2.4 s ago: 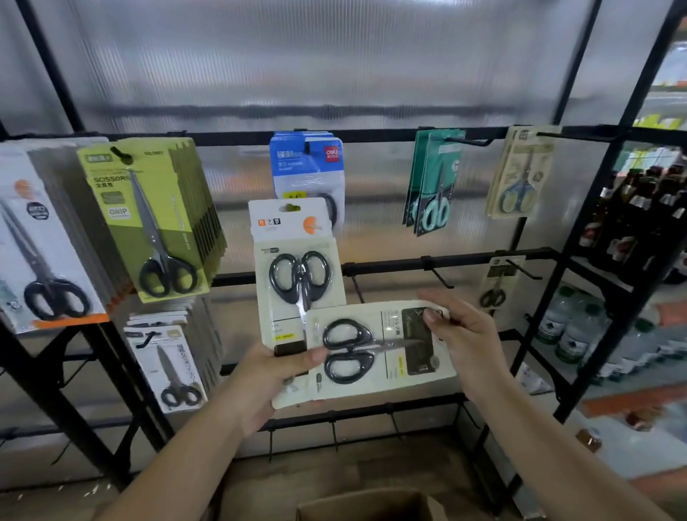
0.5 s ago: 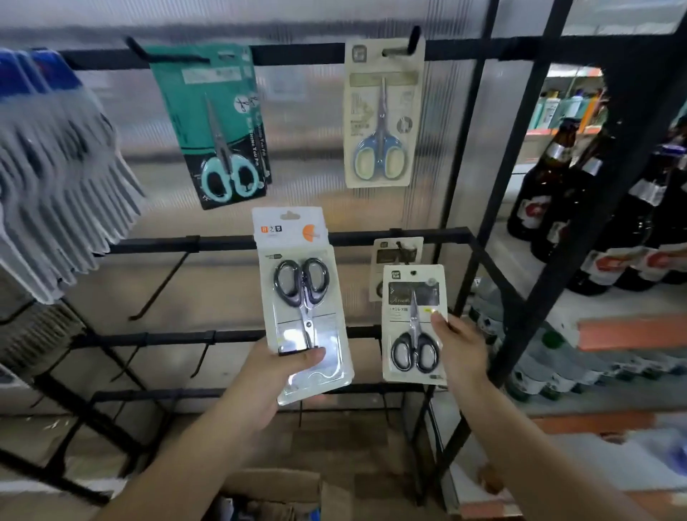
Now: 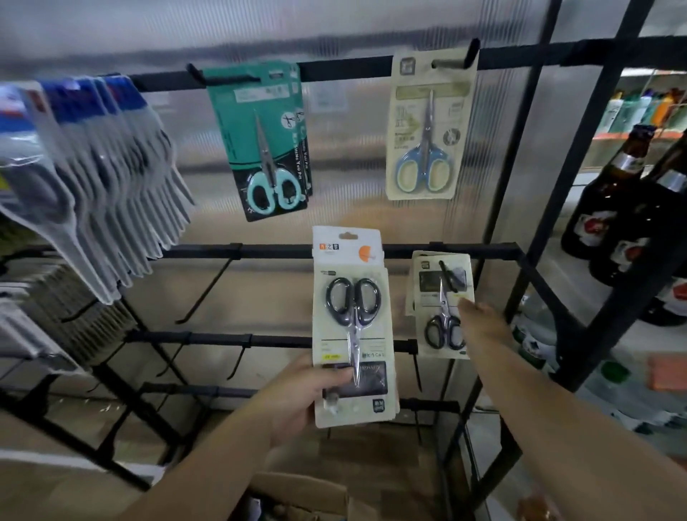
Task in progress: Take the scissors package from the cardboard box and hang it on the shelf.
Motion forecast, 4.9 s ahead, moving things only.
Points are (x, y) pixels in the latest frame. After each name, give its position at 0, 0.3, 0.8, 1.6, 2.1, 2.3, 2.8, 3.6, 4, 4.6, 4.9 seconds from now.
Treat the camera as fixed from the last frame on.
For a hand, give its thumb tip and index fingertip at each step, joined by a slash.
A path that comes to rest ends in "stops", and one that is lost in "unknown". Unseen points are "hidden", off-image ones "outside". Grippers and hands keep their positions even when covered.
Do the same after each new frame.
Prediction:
cream pack of small black scissors: (443, 306) (444, 282) (444, 282) (444, 282) (444, 282) (444, 282) hidden hidden hidden hidden hidden
cream pack of small black scissors: (354, 344) (339, 329) (395, 312) (401, 318) (452, 341) (445, 329) (436, 287) (436, 287) (436, 287) hidden hidden
white and orange scissors pack: (350, 263) (288, 292) (315, 305) (317, 326) (330, 327) (326, 322) (316, 315) (328, 328) (210, 341) outside outside
left hand: (353, 376)/(364, 357) (340, 365)/(338, 339) (338, 340)/(340, 331) (355, 356)/(346, 341) (353, 355)/(347, 343) (346, 352)/(343, 335) (324, 357)/(333, 335) (261, 408)/(262, 404) (124, 423)/(128, 412) outside outside
right hand: (465, 305)/(464, 311) (400, 343)/(386, 361) (427, 349)/(429, 339) (427, 339)/(422, 323) (483, 329)/(469, 312) (474, 317)/(460, 310) (396, 329)/(407, 325) (334, 332)/(328, 324) (211, 345)/(214, 334) outside outside

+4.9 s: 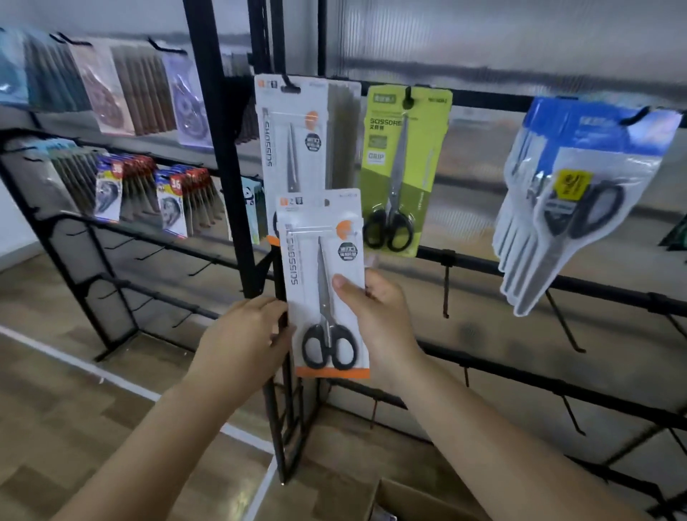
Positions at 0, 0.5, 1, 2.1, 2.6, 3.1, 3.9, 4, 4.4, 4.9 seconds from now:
white and orange scissors pack: (325, 285) (282, 149) (289, 167) hidden hidden hidden hidden hidden hidden hidden
blue and white Deli scissors pouch: hidden hidden hidden outside outside outside outside outside outside (419, 514)
left hand: (287, 326)/(288, 321) (267, 227)/(262, 212) (267, 244)/(265, 238) (440, 501)/(424, 500) outside outside outside outside outside outside
right hand: (334, 276)/(329, 271) (301, 145)/(309, 160) (304, 178)/(308, 198) outside/(488, 520) outside outside outside outside outside outside

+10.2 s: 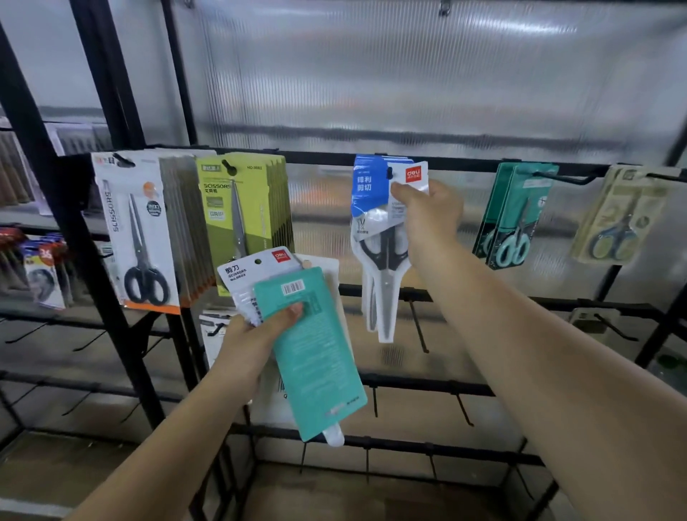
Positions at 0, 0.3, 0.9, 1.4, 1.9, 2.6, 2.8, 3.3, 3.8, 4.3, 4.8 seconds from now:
teal scissors pack: (310, 352) (295, 349) (335, 308) (333, 346) (364, 359) (579, 294) (612, 231) (558, 226) stops
blue and white Deli scissors pouch: (255, 276) (231, 275) (251, 343) (266, 351) (305, 368) (518, 373) (539, 348) (543, 339) (525, 340) (601, 340) (572, 345)
lime green scissors pack: (279, 387) (261, 381) (262, 391) (270, 404) (299, 426) (460, 414) (475, 391) (466, 379) (462, 375) (473, 373) (486, 383)
beige pack of purple scissors: hidden hidden (331, 396) (341, 425) (363, 443) (528, 415) (548, 389) (533, 377) (524, 381) (532, 418) (519, 407)
left hand: (301, 308)/(302, 293) (284, 304)/(287, 287) (275, 314)/(278, 300) (294, 324)/(294, 319) (327, 371)/(327, 342) (508, 365)/(475, 336) (513, 339)/(491, 314) (504, 326)/(479, 303) (460, 287)/(449, 293) (434, 302)/(470, 337) (458, 296)/(466, 312)
right hand: (394, 182)/(397, 185) (386, 254)/(413, 242) (334, 309)/(336, 291) (357, 341)/(339, 341) (389, 361)/(364, 327) (567, 285)/(574, 264) (598, 220)/(613, 197) (556, 217)/(566, 191) (492, 320)/(494, 316) (513, 326)/(530, 323) (489, 374)/(456, 304)

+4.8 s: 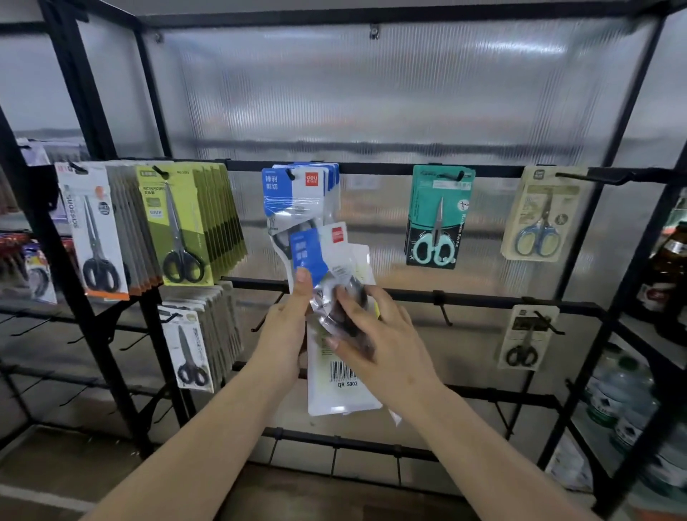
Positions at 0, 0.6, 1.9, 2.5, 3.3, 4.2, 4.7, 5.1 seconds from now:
blue and white Deli scissors pouch: (335, 295) (305, 300) (285, 224) stops
lime green scissors pack: (341, 349) (288, 350) (226, 332) (285, 334) (262, 313) (259, 328) (272, 331) (369, 340)
beige pack of purple scissors: (371, 370) (351, 355) (279, 341) (336, 358) (329, 315) (338, 314) (379, 327) (477, 363)
left hand: (309, 271)/(341, 291) (280, 282)/(296, 296) (220, 327)/(221, 298) (276, 321)/(263, 273) (270, 324)/(283, 305) (256, 320)/(264, 307) (268, 330)/(273, 311) (364, 345)/(365, 329)
right hand: (330, 336)/(332, 284) (321, 264)/(316, 222) (324, 277)/(315, 247) (303, 324)/(306, 315) (334, 306)/(340, 301) (360, 313)/(345, 293) (387, 328)/(378, 307) (481, 363)/(483, 346)

